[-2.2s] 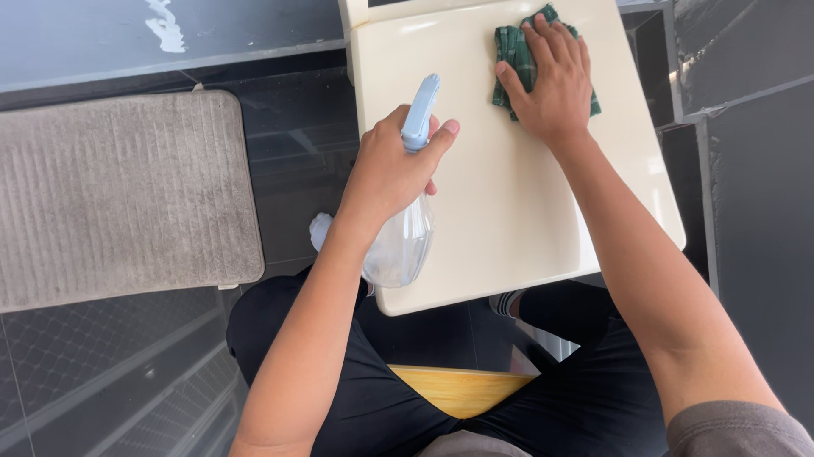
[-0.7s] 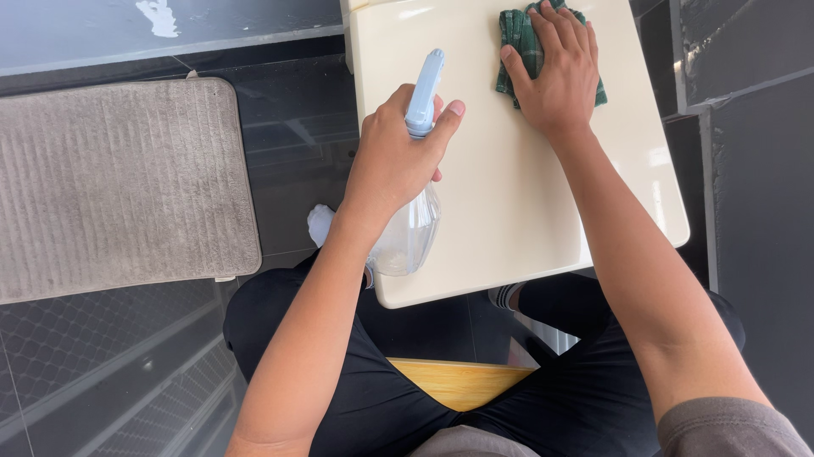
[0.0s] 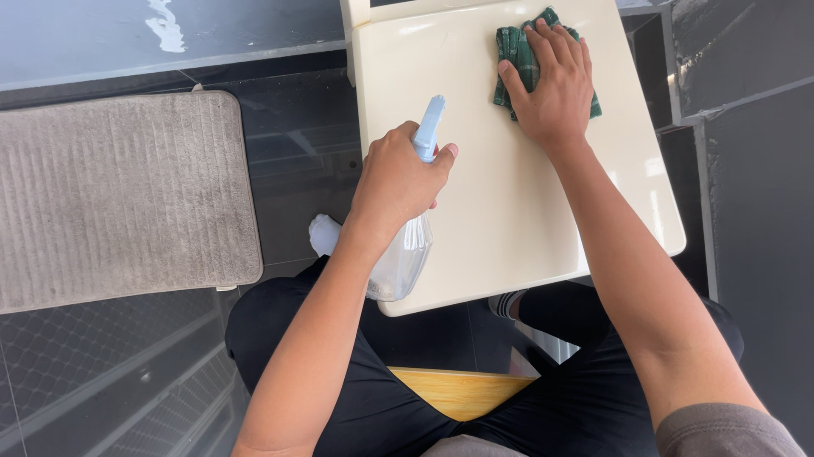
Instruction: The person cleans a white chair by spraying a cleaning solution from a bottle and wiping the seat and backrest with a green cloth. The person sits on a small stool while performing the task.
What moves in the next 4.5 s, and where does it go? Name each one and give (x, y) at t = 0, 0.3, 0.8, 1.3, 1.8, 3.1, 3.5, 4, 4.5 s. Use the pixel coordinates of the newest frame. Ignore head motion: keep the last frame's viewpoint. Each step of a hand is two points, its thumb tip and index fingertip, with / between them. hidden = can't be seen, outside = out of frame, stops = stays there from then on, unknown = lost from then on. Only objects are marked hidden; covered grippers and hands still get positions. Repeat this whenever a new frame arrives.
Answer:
clear spray bottle with blue trigger: (406, 213) (405, 209) (404, 210) (406, 209) (404, 209) (368, 195) (367, 198) (380, 201) (399, 204)
green checked cloth: (544, 69) (543, 68) (543, 69) (544, 70) (544, 69) (415, 82) (511, 77) (585, 162) (538, 209)
left hand: (453, 146)/(434, 161) (451, 142)/(432, 157) (451, 138)/(431, 152) (452, 142)/(428, 153) (450, 141)/(426, 148) (408, 118)/(393, 132) (408, 121)/(389, 135) (428, 126)/(406, 151) (457, 142)/(438, 148)
right hand: (505, 63)/(530, 30) (505, 64)/(530, 32) (505, 64)/(530, 31) (506, 63)/(531, 31) (506, 65)/(532, 31) (381, 102)/(378, 57) (487, 89)/(490, 54) (554, 139)/(593, 115) (514, 216)/(514, 185)

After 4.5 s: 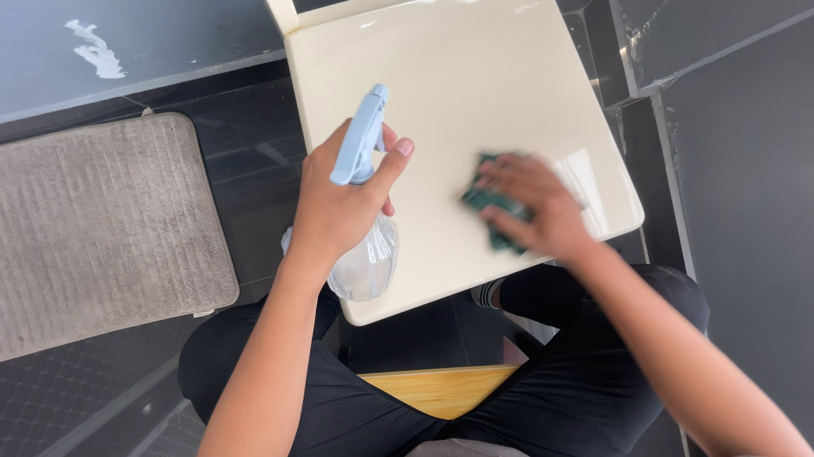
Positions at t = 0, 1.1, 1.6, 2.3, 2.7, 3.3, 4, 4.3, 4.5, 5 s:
clear spray bottle with blue trigger: (362, 213) (304, 200) (342, 224) (313, 211) (312, 231) (345, 269) (351, 283) (372, 283) (364, 288) (298, 315)
green checked cloth: (511, 203) (367, 100) (526, 56) (441, 139) (400, 179) (571, 190) (503, 191) (600, 178) (571, 211) (388, 273)
left hand: (413, 145)/(397, 152) (328, 109)/(318, 132) (389, 144)/(377, 160) (342, 123)/(333, 139) (353, 144)/(345, 162) (387, 193)/(380, 203) (400, 208)/(396, 213) (426, 217)/(419, 222) (417, 219)/(410, 225) (320, 242)/(320, 242)
right hand: (489, 212)/(485, 181) (326, 113)/(319, 65) (492, 51)/(502, 16) (407, 130)/(426, 92) (372, 194)/(359, 153) (538, 164)/(567, 134) (467, 199)/(469, 159) (574, 170)/(589, 138) (543, 205)/(564, 172) (356, 300)/(341, 259)

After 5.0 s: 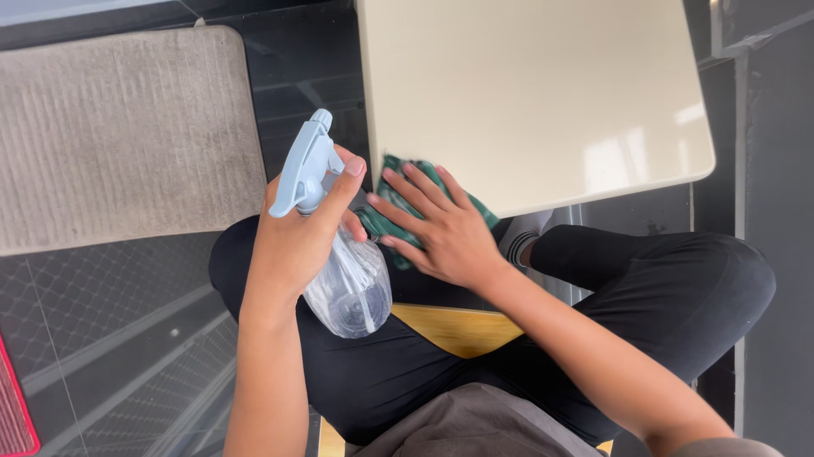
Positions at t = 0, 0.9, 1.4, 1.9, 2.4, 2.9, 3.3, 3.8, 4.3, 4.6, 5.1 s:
clear spray bottle with blue trigger: (331, 239) (362, 179) (389, 169) (360, 158) (368, 155) (395, 169) (370, 159) (384, 148) (403, 144) (397, 142) (385, 150)
green checked cloth: (424, 213) (435, 127) (657, 40) (469, 34) outside (651, 70) (429, 41) outside (650, 12) (604, 86) (475, 87)
left hand: (360, 163)/(358, 167) (407, 90)/(404, 97) (437, 74)/(429, 97) (389, 59)/(384, 83) (409, 58)/(397, 82) (449, 71)/(434, 96) (408, 58)/(398, 79) (430, 45)/(414, 75) (456, 41)/(435, 73) (448, 38)/(425, 69) (429, 44)/(410, 78)
right hand: (388, 238)/(376, 192) (394, 134)/(411, 80) (620, 26)/outside (428, 42)/outside outside (612, 51)/(651, 9) (385, 68)/(386, 9) outside outside (568, 63)/(609, 26) (429, 101)/(447, 46)

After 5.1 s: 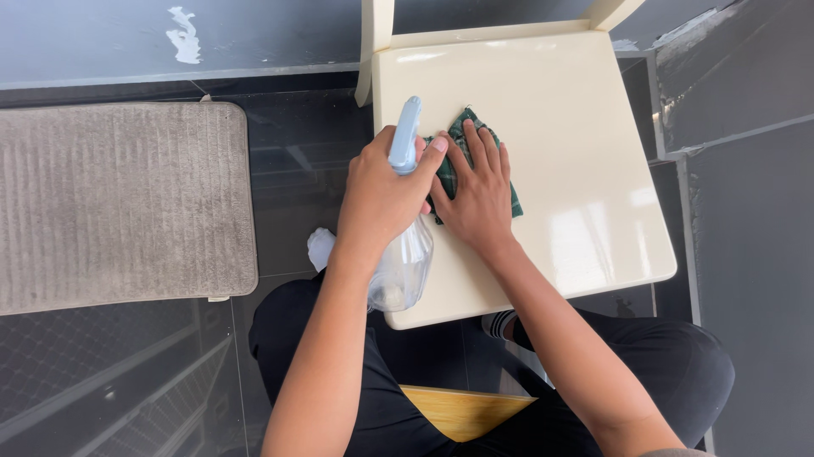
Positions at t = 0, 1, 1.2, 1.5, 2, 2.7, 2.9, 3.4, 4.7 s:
clear spray bottle with blue trigger: (401, 218) (384, 226) (353, 218) (338, 212) (342, 213) (352, 236) (357, 250) (419, 248) (389, 232)
green checked cloth: (469, 166) (554, 174) (456, 167) (411, 211) (405, 80) (426, 233) (427, 276) (622, 216) (602, 156)
left hand: (446, 138)/(424, 160) (428, 152)/(407, 170) (384, 143)/(367, 157) (360, 141)/(345, 146) (368, 145)/(351, 152) (392, 167)/(384, 173) (412, 182)/(396, 191) (492, 189)/(465, 195) (460, 166)/(436, 182)
right hand: (429, 175)/(446, 133) (528, 155)/(560, 127) (420, 165)/(445, 125) (368, 229)/(370, 181) (365, 85)/(374, 45) (384, 254)/(393, 206) (387, 294)/(391, 243) (593, 210)/(617, 179) (574, 145)/(599, 116)

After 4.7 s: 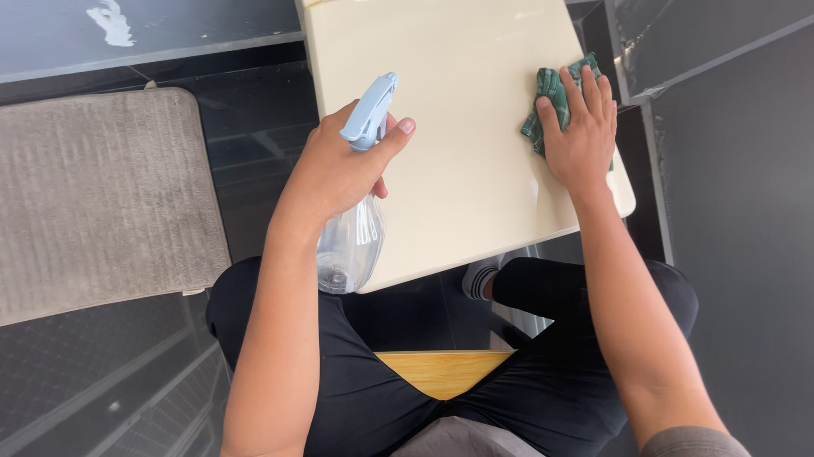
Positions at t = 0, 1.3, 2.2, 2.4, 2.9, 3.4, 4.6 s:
clear spray bottle with blue trigger: (352, 198) (383, 193) (338, 175) (351, 173) (372, 169) (371, 173) (387, 162)
green checked cloth: (568, 110) (575, 87) (361, 61) (418, 44) (577, 99) (393, 92) (463, 139)
left hand: (415, 122)/(396, 143) (435, 111)/(419, 130) (368, 91)/(358, 103) (382, 85)/(372, 101) (408, 89)/(396, 97) (406, 91)/(389, 93) (424, 87)/(402, 68)
right hand: (539, 101)/(563, 71) (547, 69)/(575, 38) (325, 82)/(328, 33) (373, 48)/(386, 2) (543, 75)/(574, 43) (368, 126)/(357, 68) (422, 152)/(431, 105)

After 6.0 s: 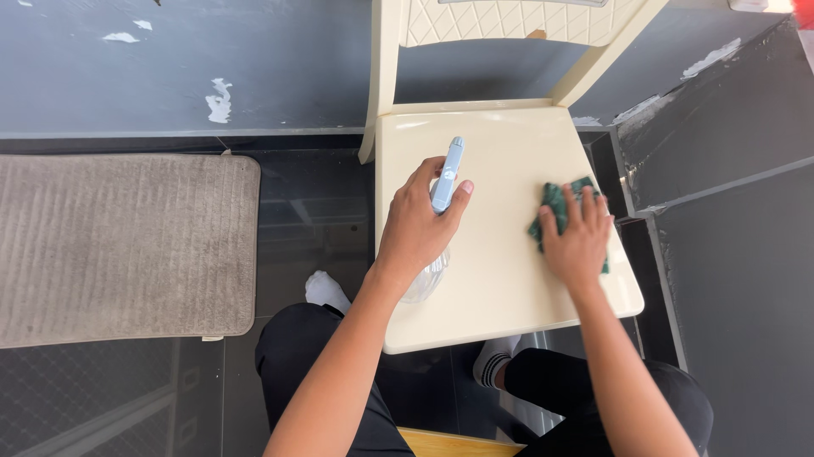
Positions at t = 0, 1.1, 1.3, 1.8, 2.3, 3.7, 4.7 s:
clear spray bottle with blue trigger: (430, 234) (418, 265) (428, 267) (439, 269) (444, 267) (432, 261) (417, 249)
green checked cloth: (568, 226) (527, 229) (517, 235) (516, 232) (516, 232) (493, 188) (509, 173)
left hand: (471, 184)/(450, 167) (442, 211)/(434, 194) (455, 216)/(446, 197) (468, 223)/(459, 199) (477, 222)/(464, 198) (460, 198)/(448, 187) (440, 182)/(424, 181)
right hand: (540, 210)/(564, 186) (491, 227)/(511, 196) (482, 235)/(500, 201) (480, 232)/(498, 199) (479, 233)/(498, 200) (457, 188)/(475, 155) (476, 171)/(490, 140)

